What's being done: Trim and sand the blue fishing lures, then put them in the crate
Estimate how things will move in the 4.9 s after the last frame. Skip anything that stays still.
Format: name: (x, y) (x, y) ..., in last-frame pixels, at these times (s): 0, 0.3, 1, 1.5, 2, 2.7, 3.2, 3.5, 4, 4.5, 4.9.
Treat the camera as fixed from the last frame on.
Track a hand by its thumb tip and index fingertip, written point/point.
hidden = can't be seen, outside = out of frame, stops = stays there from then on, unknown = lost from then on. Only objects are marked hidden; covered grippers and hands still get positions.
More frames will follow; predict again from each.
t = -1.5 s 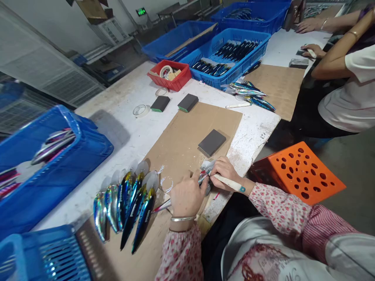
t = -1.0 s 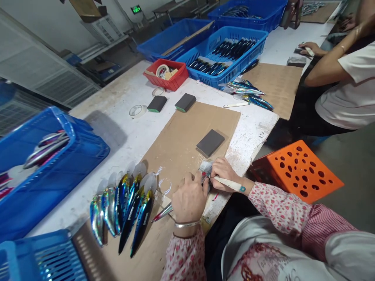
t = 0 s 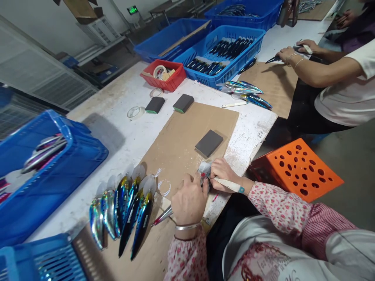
white-handled trimming knife: (227, 184) (227, 183) (227, 182) (226, 183) (229, 172) (220, 156) (211, 158) (209, 157) (207, 156) (209, 154) (205, 155)
left hand: (205, 180)/(199, 180) (205, 180)/(199, 180) (205, 180)/(199, 180) (205, 180)/(200, 181) (205, 178)/(196, 181) (205, 191)/(202, 182) (204, 188)/(203, 177) stops
right hand: (211, 179)/(216, 180) (212, 178)/(216, 179) (211, 178)/(216, 180) (211, 179)/(216, 179) (212, 172)/(216, 175) (211, 169)/(212, 172) (206, 170)/(214, 173) (205, 171)/(213, 172) stops

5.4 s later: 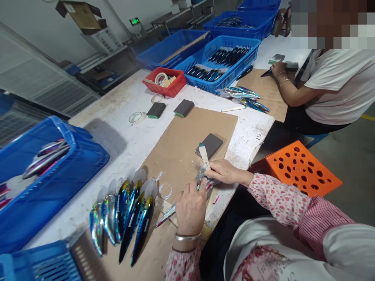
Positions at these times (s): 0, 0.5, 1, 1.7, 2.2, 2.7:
blue and silver fishing lure: (184, 201) (184, 201) (185, 200) (181, 209) (187, 202) (193, 195)
white-handled trimming knife: (204, 158) (206, 158) (205, 158) (229, 137) (232, 139) (232, 139)
dark gray sanding sponge: (209, 146) (209, 146) (209, 146) (209, 146) (204, 150) (199, 155)
left hand: (204, 189)/(204, 179) (204, 190)/(204, 179) (204, 189)/(204, 179) (198, 191)/(196, 183) unknown
right hand: (203, 173)/(210, 174) (204, 172)/(211, 174) (204, 173)/(210, 174) (230, 146)/(234, 146) (199, 155)/(203, 137) (204, 166)/(191, 146)

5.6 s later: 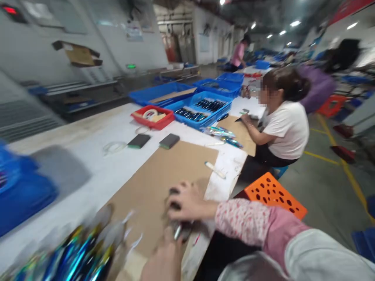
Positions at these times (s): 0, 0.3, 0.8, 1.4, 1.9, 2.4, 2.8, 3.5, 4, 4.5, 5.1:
blue and silver fishing lure: hidden (167, 259) (167, 256) (172, 255) (169, 253) (171, 251) (169, 251) (170, 250) (169, 256) (171, 248) (163, 258)
dark gray sanding sponge: (178, 202) (179, 206) (183, 189) (183, 182) (190, 183) (188, 185) (189, 201) (190, 184) (182, 204) (184, 195) (190, 187)
right hand: (170, 211)/(170, 204) (174, 207)/(173, 203) (177, 197)/(176, 194) (177, 195)/(176, 193) (181, 184)/(182, 182) (180, 196)/(181, 193) (184, 202)/(184, 199) (184, 190)/(185, 187) (175, 203)/(176, 200) (175, 203)/(175, 200) (183, 187)/(183, 185)

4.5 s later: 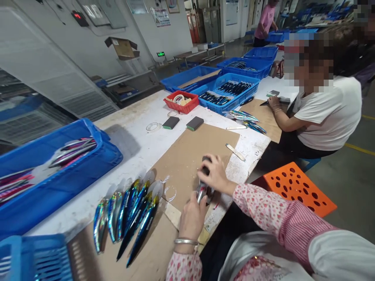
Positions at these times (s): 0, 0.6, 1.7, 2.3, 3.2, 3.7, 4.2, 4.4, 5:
blue and silver fishing lure: (196, 206) (191, 211) (199, 208) (200, 208) (199, 209) (197, 212) (189, 211) stops
dark gray sanding sponge: (207, 169) (212, 163) (207, 177) (207, 177) (207, 179) (211, 161) (198, 175) (203, 171) (194, 177)
left hand: (203, 198)/(199, 195) (198, 204)/(191, 196) (203, 205)/(198, 198) (204, 205)/(199, 198) (204, 205)/(198, 198) (202, 206)/(197, 199) (195, 208)/(193, 201) (195, 209)/(194, 202) (195, 209)/(193, 205)
right hand: (199, 174)/(200, 171) (206, 162)/(206, 160) (201, 176)/(201, 175) (201, 175)/(202, 173) (201, 180)/(201, 178) (205, 164)/(205, 163) (195, 182)/(195, 179) (197, 182)/(196, 179) (193, 184)/(192, 181)

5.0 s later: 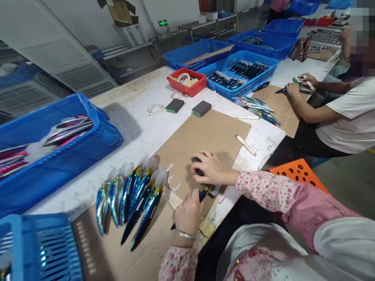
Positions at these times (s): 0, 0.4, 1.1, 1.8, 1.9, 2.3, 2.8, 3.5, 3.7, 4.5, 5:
blue and silver fishing lure: (193, 203) (194, 203) (194, 203) (193, 202) (194, 204) (211, 199) (213, 202) (211, 200) (212, 204) (206, 203) (202, 203)
dark gray sanding sponge: (200, 168) (200, 167) (198, 168) (192, 171) (205, 154) (218, 156) (217, 167) (215, 156) (217, 172) (216, 152) (216, 152)
left hand: (198, 200)/(197, 194) (198, 201)/(196, 196) (198, 201)/(197, 196) (197, 199)/(195, 194) (200, 198)/(196, 193) (217, 197)/(210, 189) stops
right hand: (198, 175)/(197, 172) (198, 176)/(197, 173) (197, 176)/(197, 173) (189, 176)/(190, 173) (196, 162)/(197, 159) (212, 163)/(210, 161) (212, 168)/(211, 166) (211, 167)/(211, 165) (211, 171)/(210, 169) (212, 162)/(210, 159) (211, 156)/(209, 152)

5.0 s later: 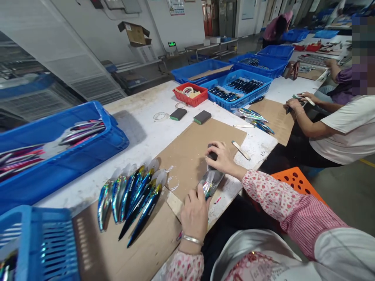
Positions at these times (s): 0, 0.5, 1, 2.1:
blue and silver fishing lure: (199, 203) (207, 202) (206, 200) (202, 193)
dark gray sanding sponge: (213, 155) (216, 168) (215, 157) (222, 152)
left hand: (207, 197)/(200, 186) (213, 199)/(209, 187) (213, 198)/(210, 187) (204, 199)/(202, 179)
right hand: (208, 158)/(207, 155) (210, 169)/(210, 166) (210, 165)/(209, 163) (218, 148)/(217, 146)

